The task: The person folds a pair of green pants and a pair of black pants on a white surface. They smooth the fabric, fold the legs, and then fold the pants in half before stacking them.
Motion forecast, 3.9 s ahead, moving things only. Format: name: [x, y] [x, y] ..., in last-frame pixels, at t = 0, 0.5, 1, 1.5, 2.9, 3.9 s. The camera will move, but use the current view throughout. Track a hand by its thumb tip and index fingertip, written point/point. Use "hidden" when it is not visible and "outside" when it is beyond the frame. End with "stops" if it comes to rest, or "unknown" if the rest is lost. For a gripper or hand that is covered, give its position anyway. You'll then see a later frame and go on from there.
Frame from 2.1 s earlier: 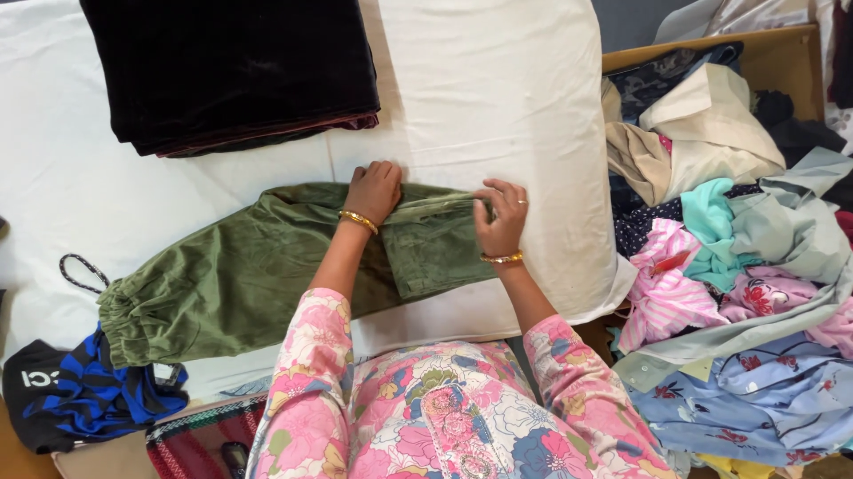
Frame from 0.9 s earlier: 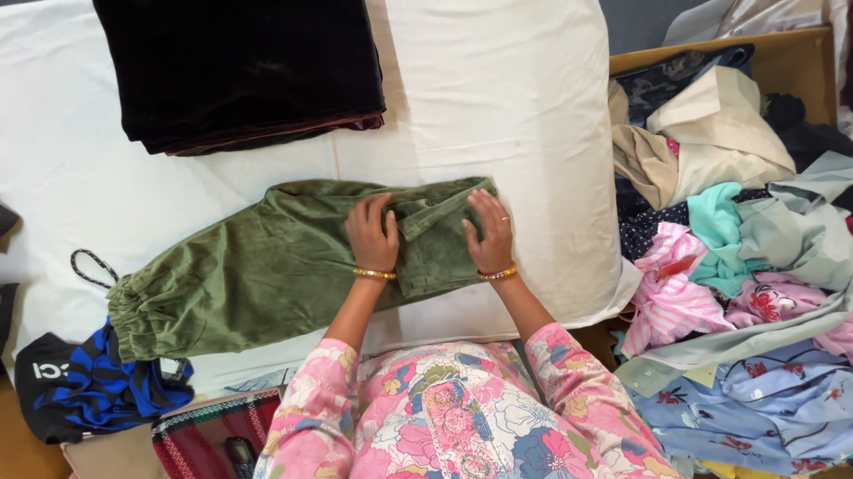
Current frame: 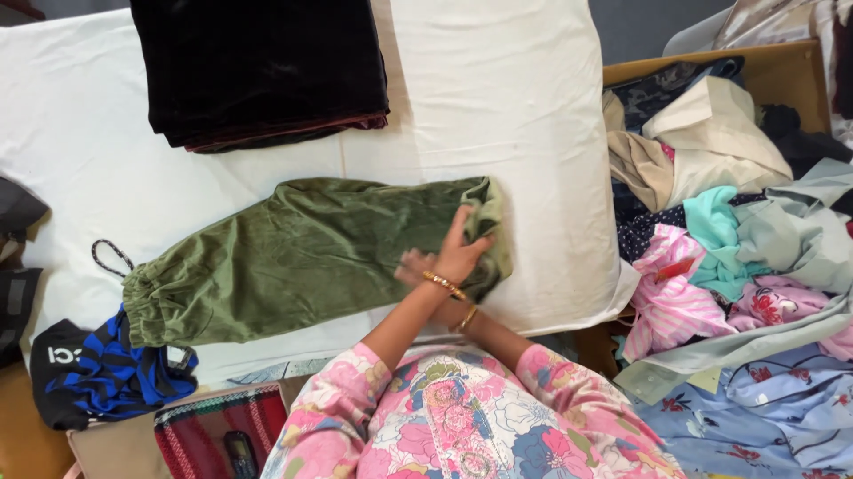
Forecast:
left hand: [491, 238]/[481, 213] [448, 231]/[411, 198] [423, 231]/[383, 197] [473, 238]/[482, 210] [415, 213]/[395, 187] [391, 231]/[404, 214]
right hand: [419, 316]/[415, 309] [458, 239]/[465, 213] [443, 287]/[442, 270] [463, 301]/[456, 294] [458, 269]/[454, 264] [441, 249]/[450, 220]

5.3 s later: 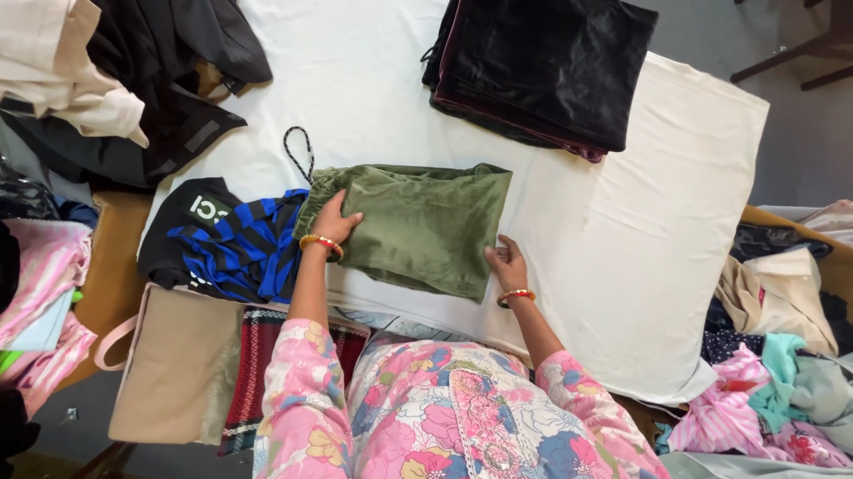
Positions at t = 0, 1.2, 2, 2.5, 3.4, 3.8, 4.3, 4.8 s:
green velvet pants: [413, 226] [461, 238] [465, 241] [482, 246] [492, 244] stops
left hand: [361, 217]/[344, 190] [403, 255]/[387, 206] [349, 223]/[357, 196] [356, 235]/[357, 224] [378, 248]/[372, 229] [385, 238]/[391, 218] [413, 251]/[416, 233] [470, 268]/[469, 248]
right hand: [489, 249]/[501, 236] [520, 280]/[538, 254] [487, 293]/[491, 256] [413, 283]/[384, 261] [454, 262]/[456, 242] [419, 283]/[399, 254] [477, 252]/[477, 226] [470, 249]/[468, 226]

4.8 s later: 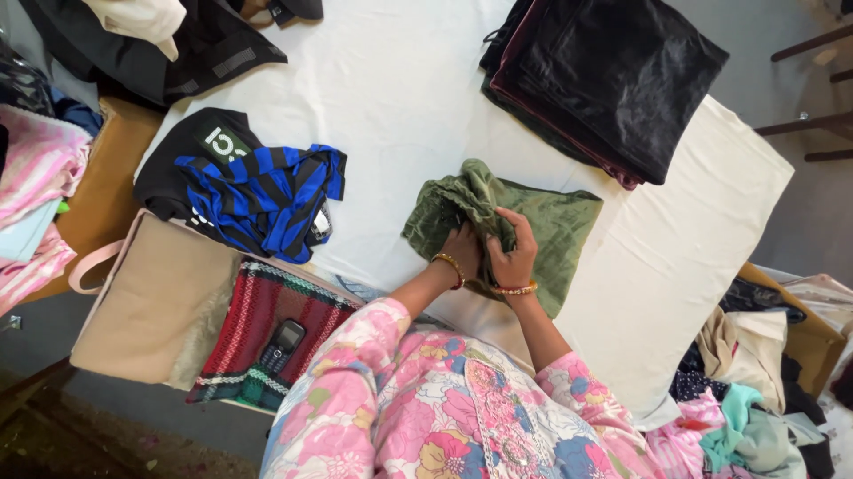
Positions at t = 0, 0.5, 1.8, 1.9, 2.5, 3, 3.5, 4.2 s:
green velvet pants: [509, 237] [510, 234] [496, 227] [495, 226] [487, 226] stops
left hand: [478, 254]/[482, 233] [408, 221]/[424, 212] [444, 172]/[451, 154] [444, 170]/[452, 147] [427, 173]/[420, 138] [428, 181]/[434, 152] [450, 147]/[443, 146] [456, 160]/[452, 158]
right hand: [495, 235]/[500, 211] [456, 246]/[460, 223] [444, 270]/[448, 255] [462, 275]/[463, 258] [535, 308]/[535, 291] [528, 308]/[530, 296] stops

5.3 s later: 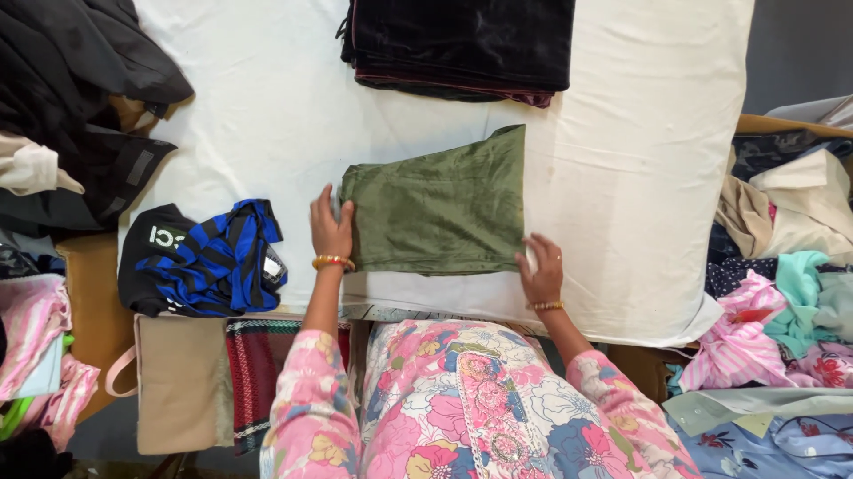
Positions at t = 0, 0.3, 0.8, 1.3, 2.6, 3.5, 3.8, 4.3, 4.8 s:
green velvet pants: [437, 210] [434, 210] [451, 186] outside outside stops
black velvet pants: hidden hidden hidden hidden outside outside outside [118, 400] [463, 295]
left hand: [351, 201]/[330, 185] [360, 218]/[342, 213] [354, 193]/[356, 169] outside [294, 262]/[278, 248] [42, 402]/[5, 397] outside [280, 287]/[259, 286] [554, 317]/[591, 299]
right hand: [512, 256]/[522, 240] [496, 221]/[511, 202] [534, 202]/[532, 169] [551, 4]/outside [543, 184]/[556, 154] [506, 206]/[498, 177] [509, 205]/[502, 179] [441, 250]/[426, 196] [563, 203]/[580, 156]

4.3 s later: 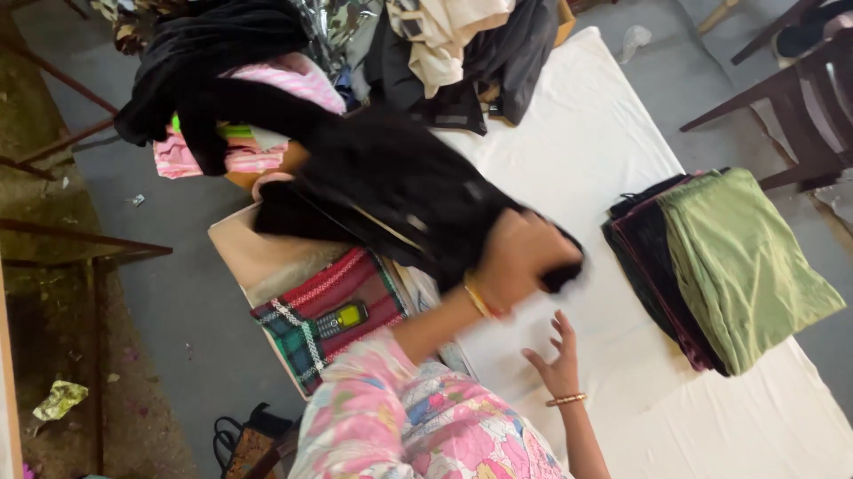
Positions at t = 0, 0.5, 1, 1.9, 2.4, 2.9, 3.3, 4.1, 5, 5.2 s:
black velvet pants: [393, 186] [708, 415] [695, 390] [590, 344] [637, 375] [597, 378] [598, 380] [558, 310] [559, 328] [553, 345]
left hand: [566, 272]/[573, 260] outside [619, 226]/[630, 199] [557, 261]/[567, 249] [586, 245]/[586, 234] [516, 285]/[511, 282] [518, 275]/[513, 279] [418, 150]/[411, 134] [521, 210]/[521, 180] [527, 218]/[528, 182]
right hand: [524, 349]/[558, 313] [726, 434]/[760, 424] [653, 414]/[711, 398] [603, 437]/[636, 443] outside outside [607, 478]/outside outside outside outside

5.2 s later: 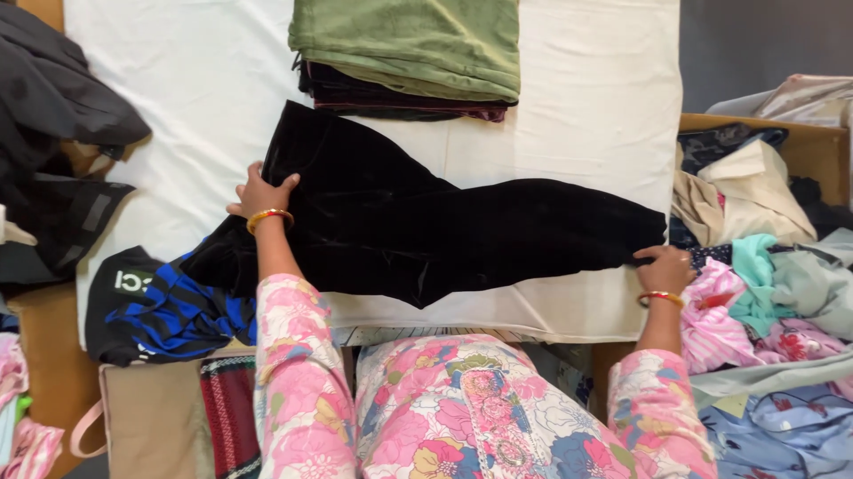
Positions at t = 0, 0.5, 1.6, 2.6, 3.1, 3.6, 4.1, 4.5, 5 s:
black velvet pants: [426, 233] [381, 258] [381, 284] [444, 264] [450, 249] [421, 151] [415, 192] [416, 193] [410, 186]
left hand: [295, 179]/[252, 159] [196, 287]/[184, 288] [165, 318]/[152, 313] [227, 304]/[215, 285] [243, 287]/[238, 262] [111, 237]/[113, 233] [223, 273]/[224, 269] [235, 230]/[216, 235] [119, 144]/[108, 144]
right hand: [648, 267]/[638, 257] [636, 234]/[635, 220] [646, 280]/[630, 264] [668, 230]/[672, 216] [691, 209]/[700, 198] [727, 173]/[728, 154] [631, 234]/[635, 224] [604, 224]/[617, 217] [695, 152]/[705, 152]

